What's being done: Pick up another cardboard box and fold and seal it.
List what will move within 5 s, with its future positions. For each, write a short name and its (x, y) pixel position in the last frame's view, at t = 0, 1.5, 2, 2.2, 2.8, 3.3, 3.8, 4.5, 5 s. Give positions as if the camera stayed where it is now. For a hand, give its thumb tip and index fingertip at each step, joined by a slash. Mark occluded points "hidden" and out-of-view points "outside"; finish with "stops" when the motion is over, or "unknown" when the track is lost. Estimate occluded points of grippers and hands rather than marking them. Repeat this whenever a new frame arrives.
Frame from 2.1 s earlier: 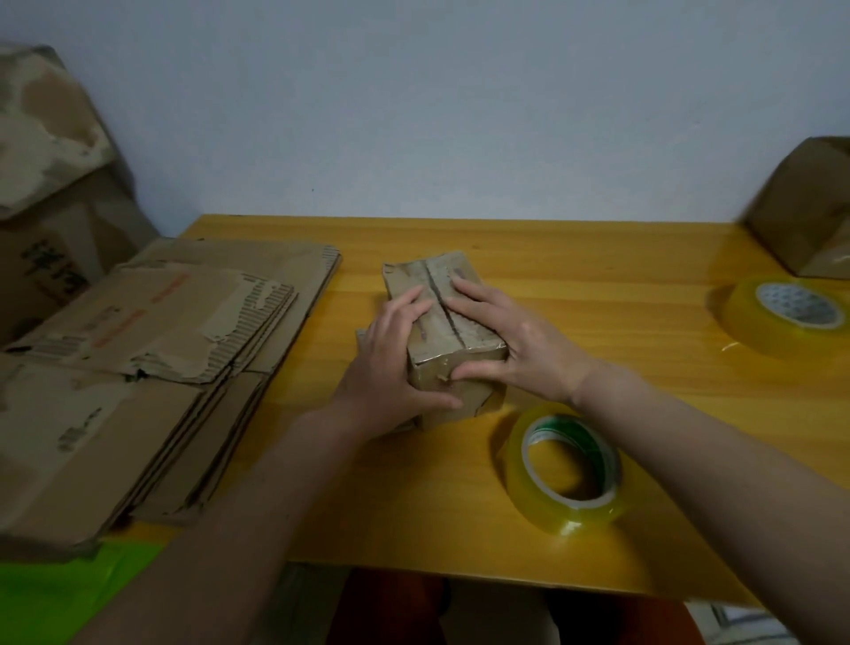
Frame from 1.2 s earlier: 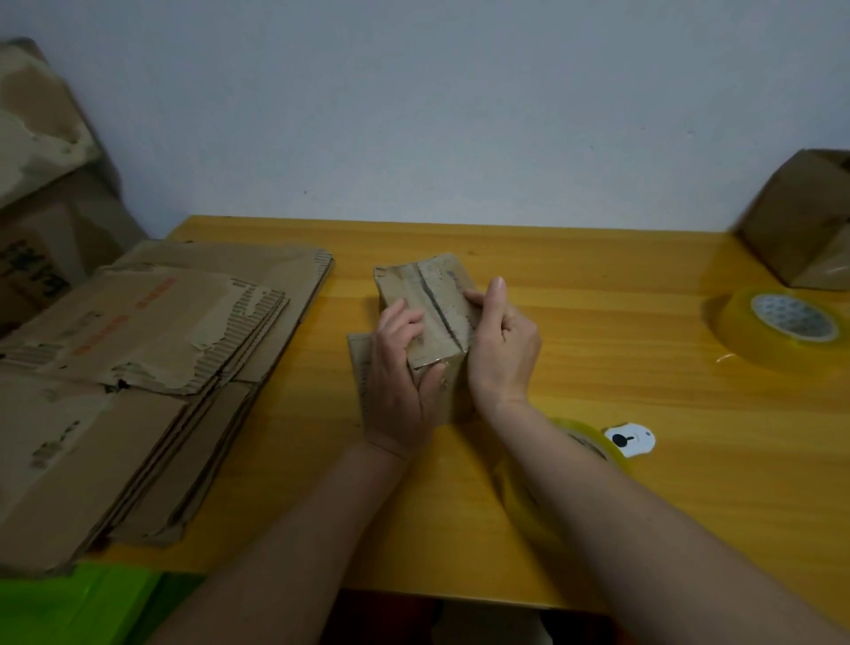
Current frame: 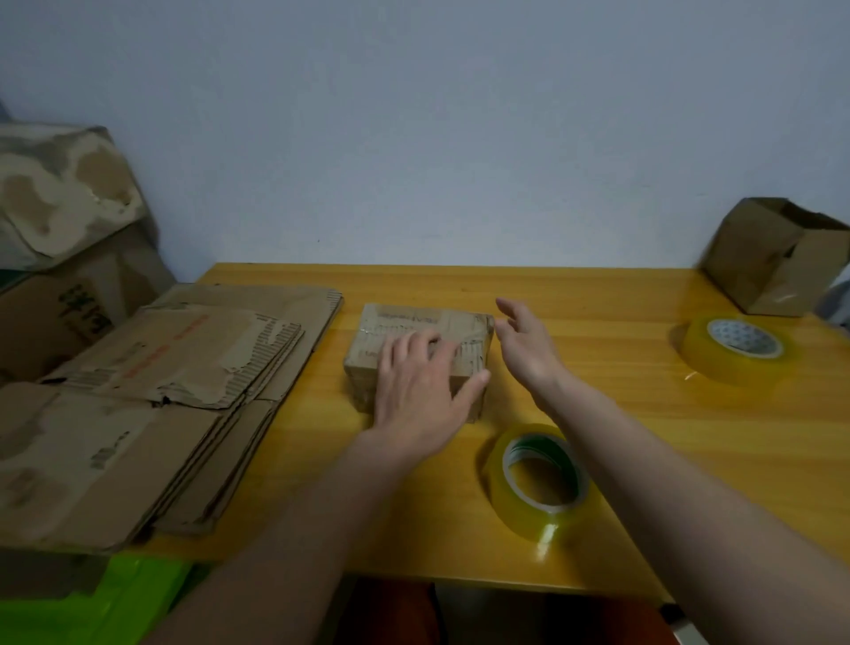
small cardboard box with blue print: (418, 356) (474, 347) stops
yellow tape roll with green core: (538, 481) (538, 479) (558, 445) (557, 447) (542, 466) (537, 412) (590, 412) (564, 384) (543, 394)
left hand: (480, 367)/(458, 342) (484, 469)/(480, 450) (495, 455)/(501, 433) (499, 457)/(522, 419) (509, 433)/(505, 439) (452, 388)/(458, 392) (426, 372)/(429, 385) (420, 351)/(424, 366) (419, 348)/(401, 321)
right hand: (497, 316)/(495, 298) (562, 466)/(580, 459) (590, 434)/(601, 427) (586, 431)/(597, 428) (554, 443)/(559, 420) (531, 447)/(580, 376) (627, 423)/(623, 379) (606, 382)/(586, 350) (570, 383)/(557, 356)

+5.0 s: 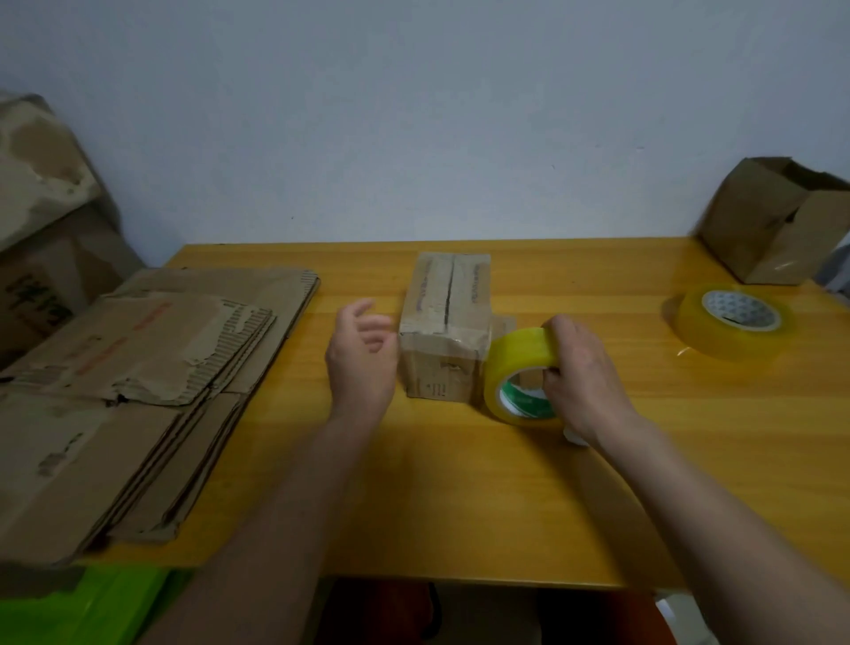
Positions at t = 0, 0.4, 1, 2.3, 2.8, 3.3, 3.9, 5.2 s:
small cardboard box with blue print: (448, 326) (498, 325) (507, 341) (511, 333) stops
yellow tape roll with green core: (529, 376) (479, 419) (454, 427) (476, 465) (484, 453) (484, 452) (481, 451) (488, 462)
small white box cutter: (575, 435) (576, 433) (577, 431) (452, 311) (480, 294) (482, 362) (549, 437) hidden
left hand: (393, 333)/(373, 304) (481, 345)/(437, 289) (481, 365)/(447, 283) (503, 404)/(498, 413) (470, 379)/(455, 351) (467, 387)/(451, 332) (466, 386)/(448, 329) (460, 391)/(440, 376)
right hand: (555, 366)/(542, 337) (466, 398)/(490, 380) (590, 430)/(571, 404) (444, 310)/(451, 319) (471, 297)/(469, 304) (489, 365)/(474, 343) (537, 419)/(552, 406) (473, 388)/(476, 391)

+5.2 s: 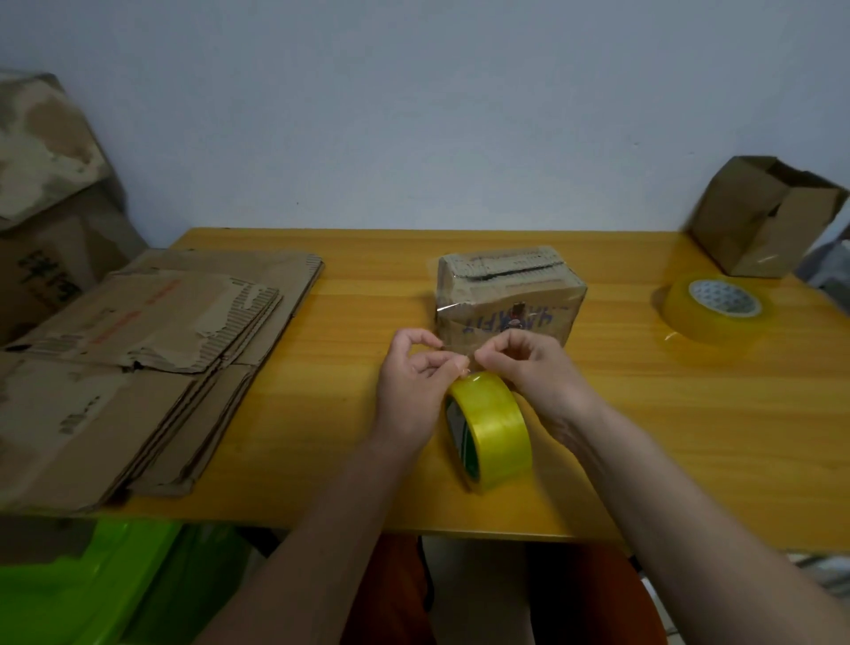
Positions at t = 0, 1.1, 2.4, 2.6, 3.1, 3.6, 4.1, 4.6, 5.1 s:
small cardboard box with blue print: (509, 303) (509, 303) (509, 303) (509, 303) (501, 303) (424, 305) (419, 307) (420, 307) (407, 306)
yellow tape roll with green core: (486, 430) (488, 436) (477, 419) (501, 433) (503, 440) stops
left hand: (462, 361)/(443, 347) (420, 341)/(395, 288) (392, 343)/(417, 360) (381, 315)/(403, 319) (456, 256)/(452, 279) (427, 315)/(436, 289) (423, 320)/(440, 300) (427, 355)/(436, 301) (368, 336)/(407, 295)
right hand: (474, 358)/(477, 361) (471, 356)/(472, 366) (436, 458)/(474, 425) (463, 500)/(482, 462) (512, 264)/(540, 255) (465, 254)/(456, 249) (457, 249)/(422, 249) (439, 333)/(428, 282) (407, 337)/(417, 288)

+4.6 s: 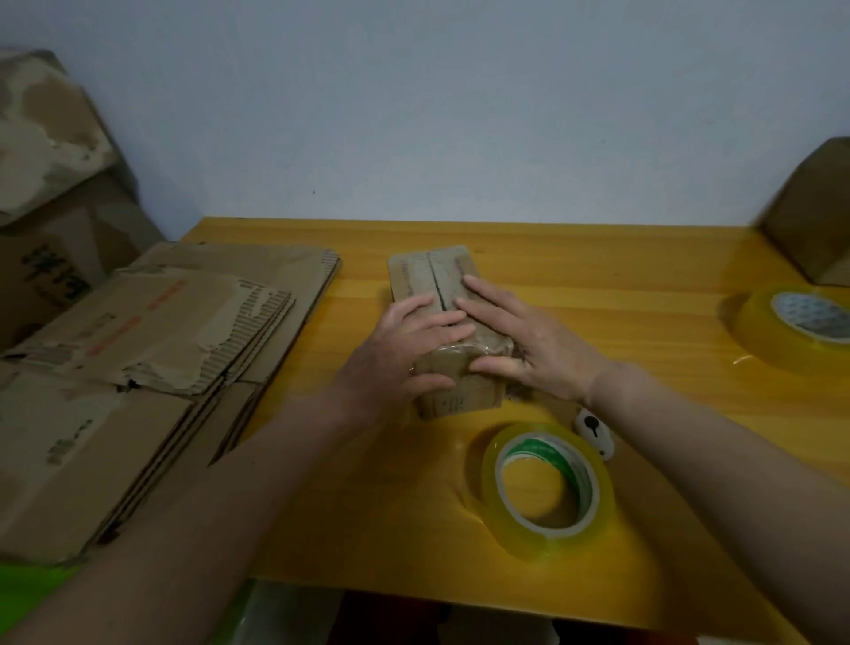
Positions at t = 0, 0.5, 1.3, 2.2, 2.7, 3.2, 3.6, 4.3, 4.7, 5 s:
small cardboard box with blue print: (448, 330) (433, 330) (422, 322) (433, 325) (438, 323) (400, 338) (397, 349) (448, 334) (455, 324) (450, 326)
left hand: (455, 384)/(466, 320) (386, 362)/(432, 314) (442, 379)/(429, 326) (423, 345)/(433, 326) (472, 354)/(442, 288) (367, 356)/(334, 319) (350, 285)/(357, 310) (443, 337)/(357, 254) (445, 298)/(354, 248) (366, 204)/(361, 217)
right hand: (469, 360)/(457, 296) (432, 364)/(445, 302) (389, 364)/(438, 297) (478, 341)/(456, 301) (514, 357)/(520, 333) (460, 319)/(462, 330) (407, 386)/(405, 371) (457, 332)/(510, 284) (541, 269)/(527, 287) (530, 362)/(514, 359)

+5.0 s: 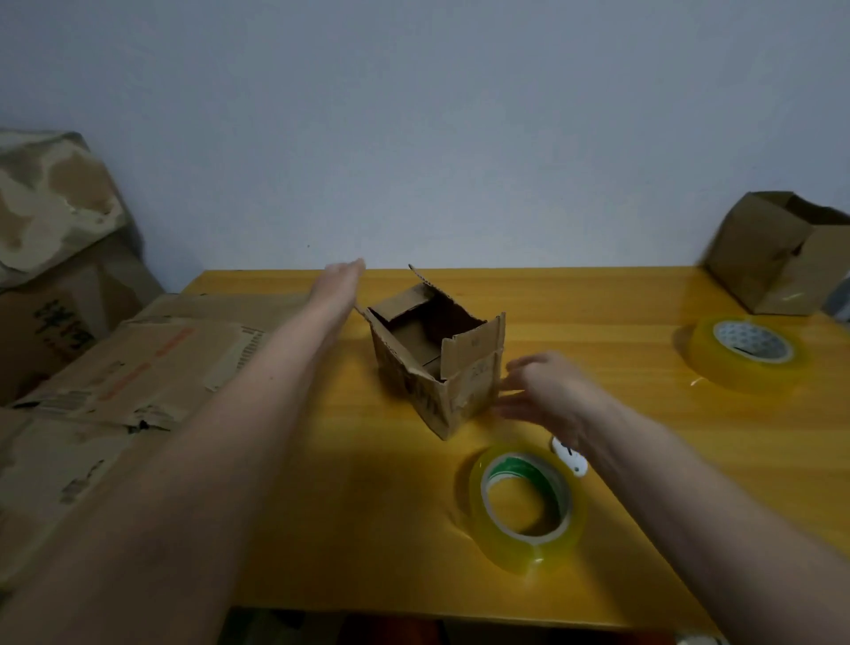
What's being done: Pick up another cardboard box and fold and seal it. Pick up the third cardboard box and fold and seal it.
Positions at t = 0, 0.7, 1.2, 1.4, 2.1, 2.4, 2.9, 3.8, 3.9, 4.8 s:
small cardboard box with blue print: (436, 359) (619, 278) (724, 251) (722, 255) stops
torn cardboard box with red print: (113, 423) (113, 423) (113, 423) (113, 423) (113, 423) (113, 423) (168, 407) (330, 345) (353, 356) (397, 348)
left hand: (359, 257)/(355, 267) (571, 279)/(573, 268) (707, 220)/(663, 233) (739, 219)/(689, 235) (601, 333)/(575, 298) (388, 407)/(356, 354) (197, 498)/(155, 444) (241, 362)/(243, 404) (309, 372)/(320, 391) (450, 222)/(429, 257)
right hand: (506, 388)/(492, 385) (668, 288)/(683, 243) (747, 271)/(771, 253) (737, 281)/(758, 264) (685, 305)/(685, 282) (476, 374)/(470, 336) (216, 470)/(236, 463) (289, 334)/(270, 365) (335, 322)/(291, 359) (420, 291)/(404, 283)

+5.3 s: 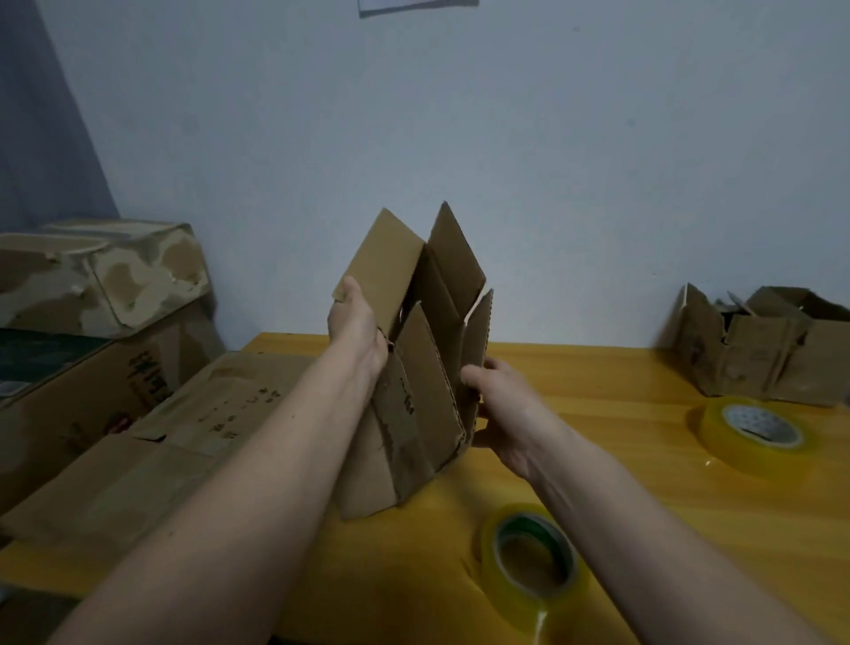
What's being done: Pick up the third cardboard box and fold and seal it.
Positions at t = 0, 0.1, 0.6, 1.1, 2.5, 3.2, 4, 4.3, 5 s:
torn cardboard box with red print: (414, 372) (411, 367) (443, 387) (472, 397) (471, 407) (471, 410) (476, 400) (459, 399) (480, 406)
left hand: (348, 278)/(360, 293) (335, 272)/(352, 287) (340, 348)/(333, 354) (404, 360)/(404, 382) (456, 385)/(437, 349) (405, 356)/(333, 336) (457, 389)/(441, 351) (486, 444)/(470, 379) (494, 413)/(438, 330)
right hand: (448, 380)/(458, 369) (460, 375)/(447, 371) (548, 321)/(553, 314) (570, 353)/(569, 334) (481, 333)/(503, 264) (460, 363)/(475, 336) (486, 355)/(484, 353) (484, 357)/(475, 352) (507, 345)/(498, 347)

